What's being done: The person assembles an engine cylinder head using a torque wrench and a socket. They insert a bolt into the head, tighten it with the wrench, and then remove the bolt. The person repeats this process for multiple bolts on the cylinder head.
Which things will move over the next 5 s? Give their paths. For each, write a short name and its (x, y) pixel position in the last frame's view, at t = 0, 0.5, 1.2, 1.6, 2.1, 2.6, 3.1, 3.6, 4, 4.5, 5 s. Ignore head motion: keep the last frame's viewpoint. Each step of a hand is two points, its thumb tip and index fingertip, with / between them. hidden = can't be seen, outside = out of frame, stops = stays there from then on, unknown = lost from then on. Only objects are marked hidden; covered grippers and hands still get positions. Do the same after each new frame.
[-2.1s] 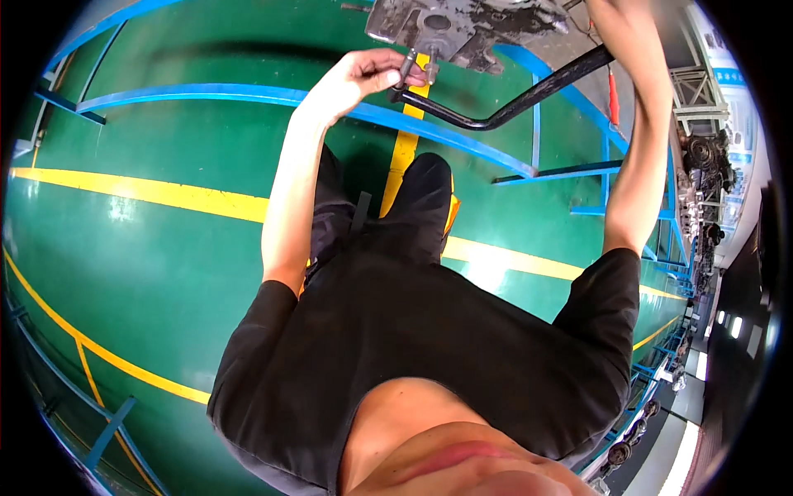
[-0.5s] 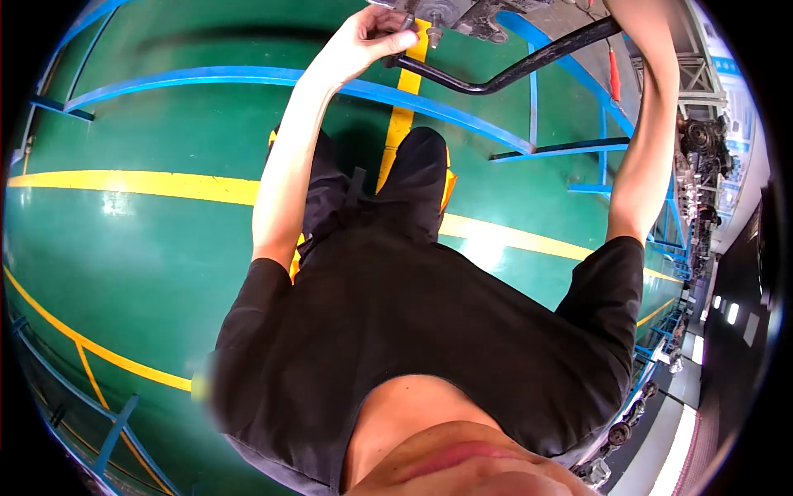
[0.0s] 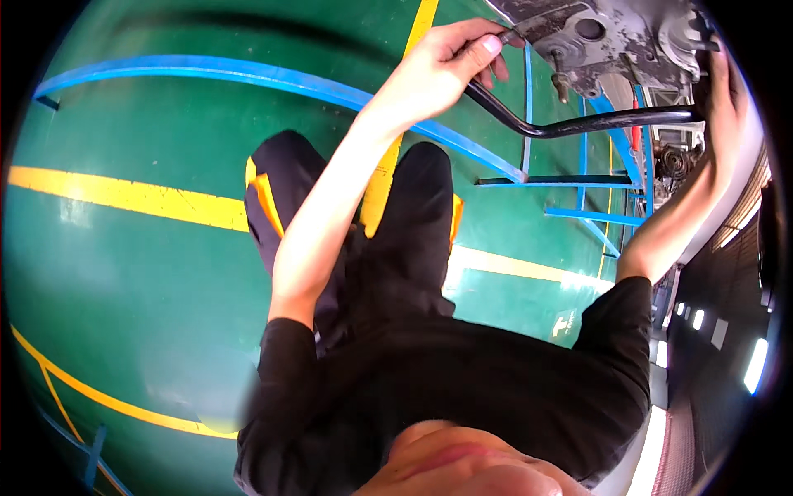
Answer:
black C-shaped valve spring compressor: (613, 119) (610, 119) (613, 129) (611, 131) (602, 137) (618, 139) (625, 145) (619, 137) (617, 132) stops
left hand: (505, 48)/(517, 47) (502, 36)/(516, 43) (486, 21)/(520, 34) (492, 23)/(522, 28) (461, 27)/(524, 37) (475, 12)/(528, 30) (508, 40)/(531, 36) (500, 34)/(531, 29) (503, 34)/(534, 32) (498, 31)/(524, 29) (499, 30)/(522, 26)

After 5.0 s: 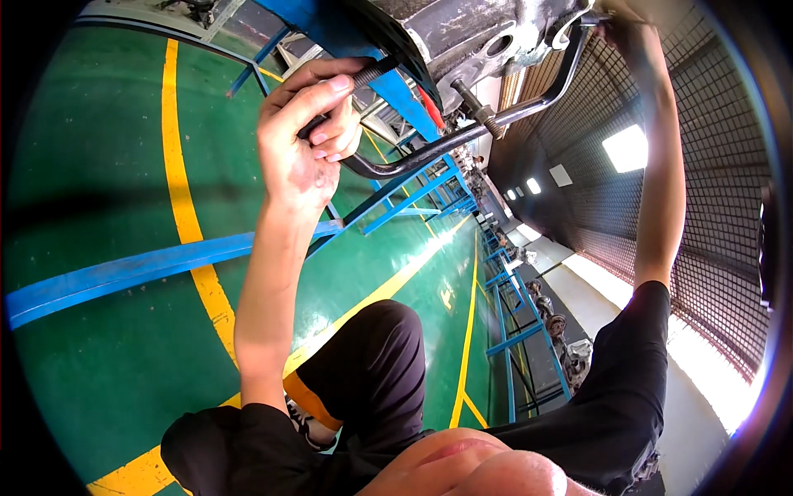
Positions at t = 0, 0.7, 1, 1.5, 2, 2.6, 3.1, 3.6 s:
black C-shaped valve spring compressor: (475, 130) (464, 128) (453, 125) (448, 125) (440, 126) (446, 115) (461, 122) (524, 81)
left hand: (335, 80)/(364, 65) (338, 79)/(366, 65) (342, 80)/(366, 65) (335, 76)/(368, 59) (342, 82)/(364, 69) (357, 80)/(372, 66) (337, 76)/(363, 62) (279, 124)/(301, 109)
right hand: outside (606, 11)/(593, 8) (606, 7)/(599, 1) (615, 13)/(596, 10) (600, 8)/outside outside (629, 11)/(608, 7) outside

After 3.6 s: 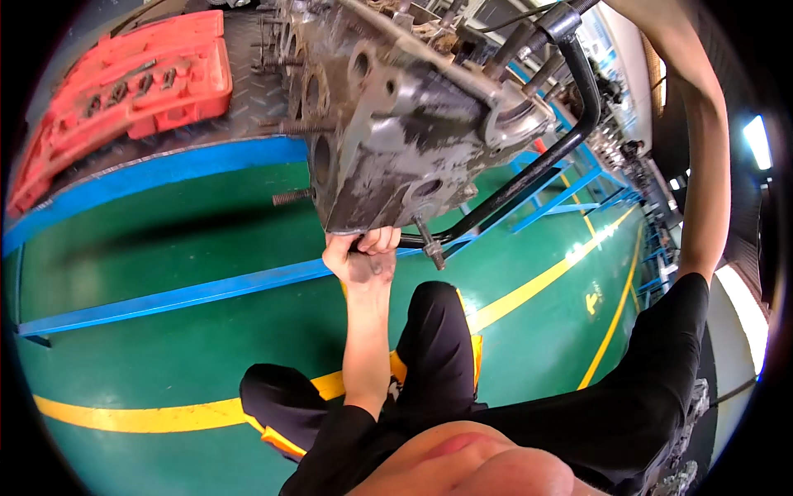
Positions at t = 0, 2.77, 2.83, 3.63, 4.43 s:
black C-shaped valve spring compressor: (545, 161) (525, 149) (561, 157) (566, 153) (561, 157)
left hand: (347, 226)/(361, 211) (339, 221)/(353, 209) (338, 221)/(352, 214) (343, 218)/(356, 233) (341, 216)/(358, 240)

